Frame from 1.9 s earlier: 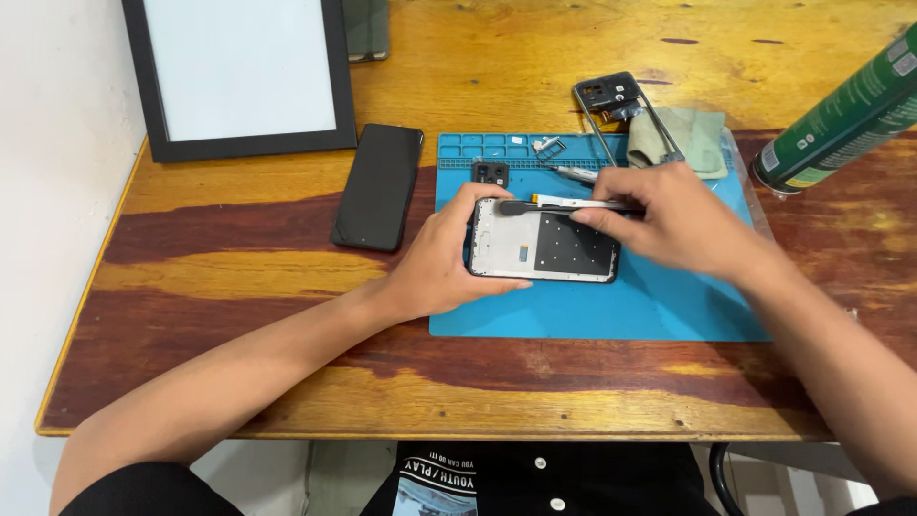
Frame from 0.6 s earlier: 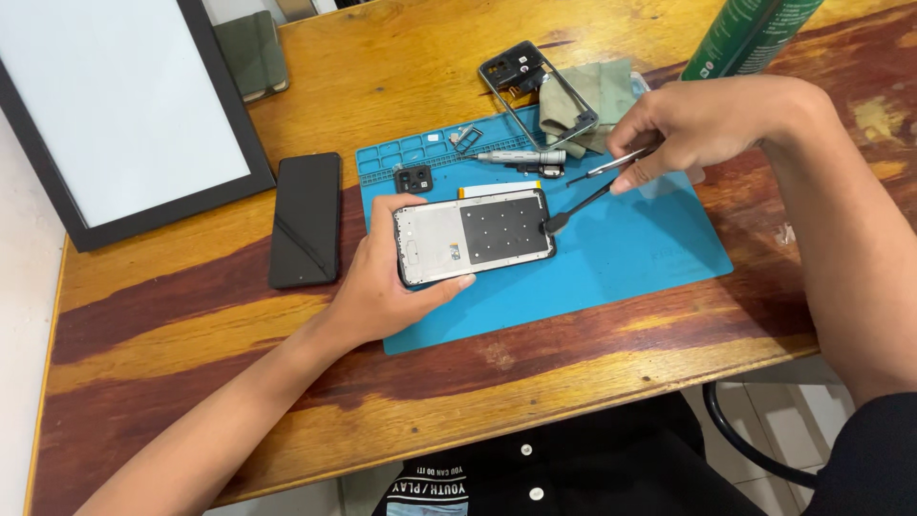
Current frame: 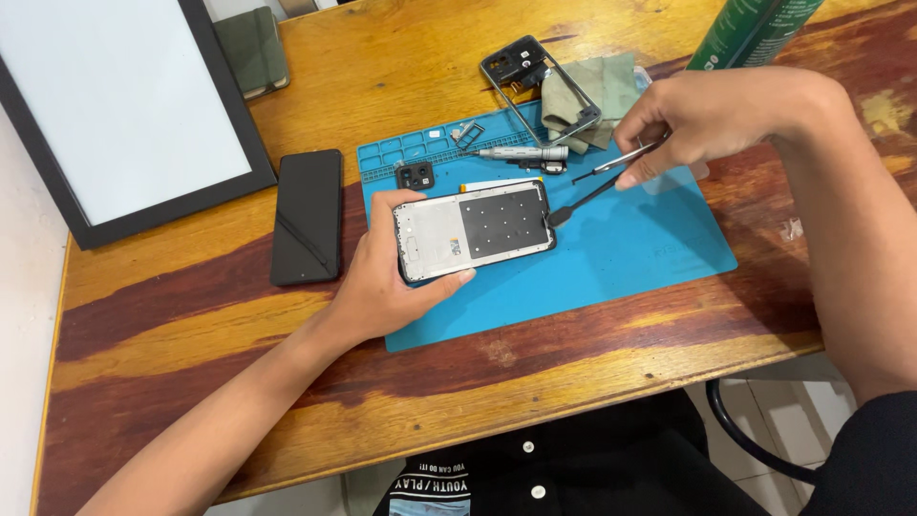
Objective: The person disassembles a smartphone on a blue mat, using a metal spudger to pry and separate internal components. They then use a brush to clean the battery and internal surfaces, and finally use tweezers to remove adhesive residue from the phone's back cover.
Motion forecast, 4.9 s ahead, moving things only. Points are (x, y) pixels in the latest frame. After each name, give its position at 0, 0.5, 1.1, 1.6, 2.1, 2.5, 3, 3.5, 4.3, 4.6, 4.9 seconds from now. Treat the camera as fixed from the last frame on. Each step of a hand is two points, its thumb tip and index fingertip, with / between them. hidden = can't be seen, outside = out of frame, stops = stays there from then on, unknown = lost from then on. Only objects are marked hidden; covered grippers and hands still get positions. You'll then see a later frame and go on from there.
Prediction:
small black brush: (599, 191) (596, 168) (606, 204) (606, 199) (605, 183) (602, 190) (600, 192) (594, 213) (538, 229) (594, 211) (575, 219)
metal pry tool: (625, 159) (624, 136) (625, 167) (629, 160) (632, 142) (625, 149) (621, 153) (618, 181) (570, 205) (615, 178) (600, 183)
right hand: (617, 188)/(649, 175) (614, 177)/(648, 168) (627, 197)/(652, 182) (628, 194)/(652, 182) (630, 183)/(657, 177) (623, 192)/(641, 181) (629, 190)/(639, 174) (614, 208)/(641, 190) (560, 236)/(574, 211) (611, 212)/(642, 194) (591, 223)/(610, 203)

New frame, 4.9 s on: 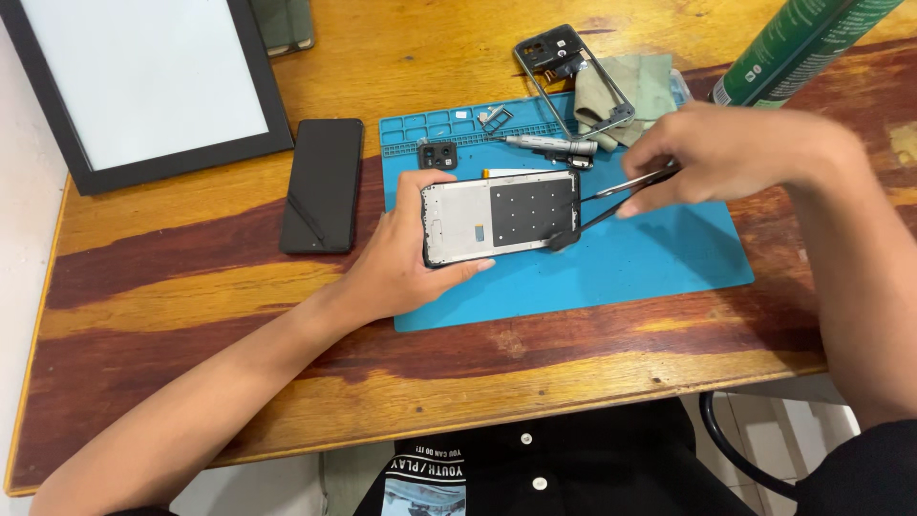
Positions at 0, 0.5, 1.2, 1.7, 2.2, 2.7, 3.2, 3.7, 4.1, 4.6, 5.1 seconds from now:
small black brush: (603, 216) (573, 227) (491, 251) (492, 247) (495, 218) (517, 186) (589, 167) (558, 170) (548, 182) (546, 178) (561, 146)
metal pry tool: (633, 183) (607, 200) (523, 237) (538, 237) (541, 215) (561, 177) (626, 149) (599, 155) (588, 166) (586, 160) (610, 131)
left hand: (486, 265)/(450, 179) (486, 266)/(450, 180) (488, 292)/(455, 191) (492, 299)/(462, 191) (493, 296)/(465, 192) (492, 284)/(465, 189) (492, 275)/(462, 188) (492, 271)/(460, 182) (494, 272)/(463, 184) (492, 274)/(467, 188) (488, 260)/(447, 179)
right hand: (619, 222)/(640, 204) (596, 231)/(603, 212) (517, 257)/(535, 238) (534, 251)/(540, 226) (532, 226)/(540, 200) (554, 192)/(564, 166) (614, 176)/(640, 148) (583, 178)/(600, 150) (571, 194)/(582, 171) (577, 188)/(597, 164) (592, 151)/(630, 130)

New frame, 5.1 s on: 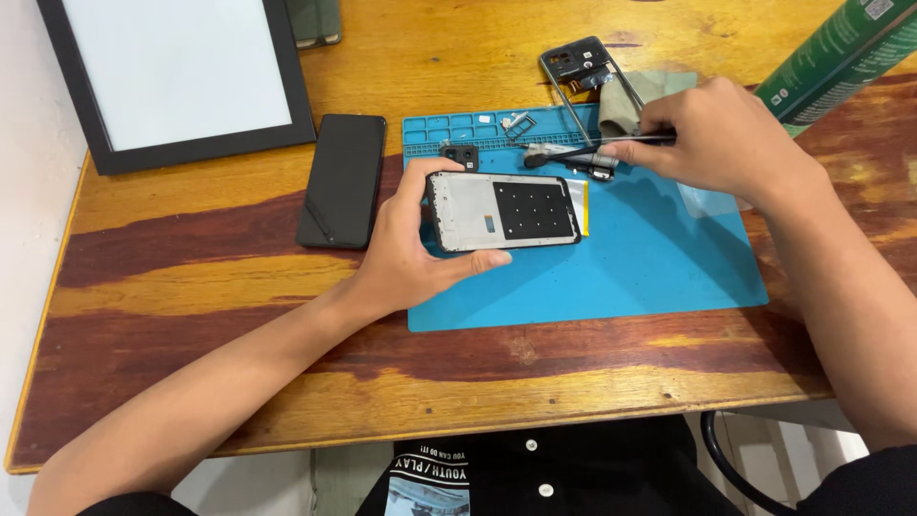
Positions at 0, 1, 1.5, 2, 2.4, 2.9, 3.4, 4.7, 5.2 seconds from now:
opened smartphone chassis: (504, 211) (500, 199) (539, 203) (516, 220) (496, 196) (503, 191) (500, 184) (505, 195) (507, 196)
metal pry tool: (630, 139) (600, 207) (641, 216) (640, 271) (627, 273) (624, 274) (606, 272) stops
left hand: (506, 260)/(469, 176) (462, 235)/(449, 163) (498, 267)/(480, 175) (490, 334)/(543, 253) (425, 254)/(547, 242) (420, 252)/(539, 238) (428, 233)/(533, 232) (442, 246)/(533, 240) (446, 251)/(533, 247)
right hand: (612, 157)/(650, 139) (563, 260)/(553, 148) (573, 238)/(583, 137) (578, 320)/(611, 127) (570, 313)/(605, 130) (561, 297)/(583, 148) (544, 282)/(570, 165) (541, 275)/(559, 165) (546, 269)/(567, 163)

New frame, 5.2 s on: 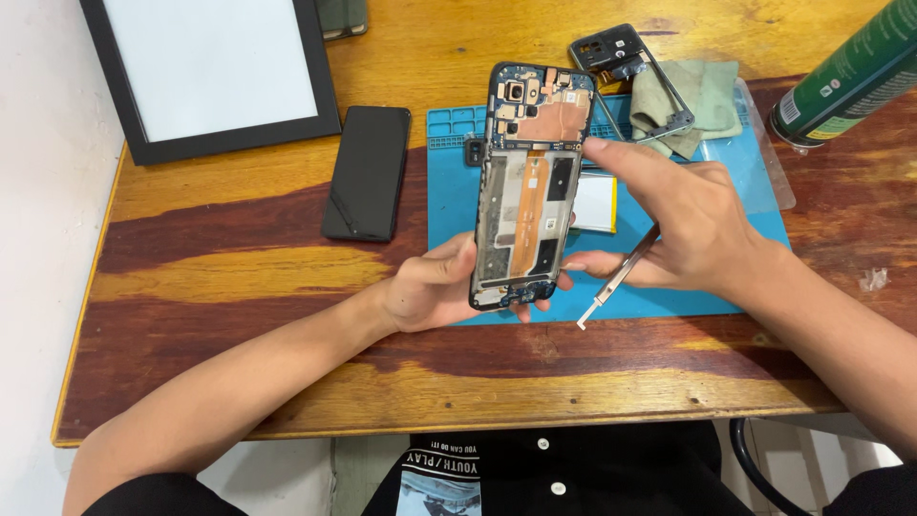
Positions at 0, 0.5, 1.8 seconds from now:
right hand: (569, 264)/(597, 155) (568, 257)/(583, 180) (568, 254)/(583, 182)

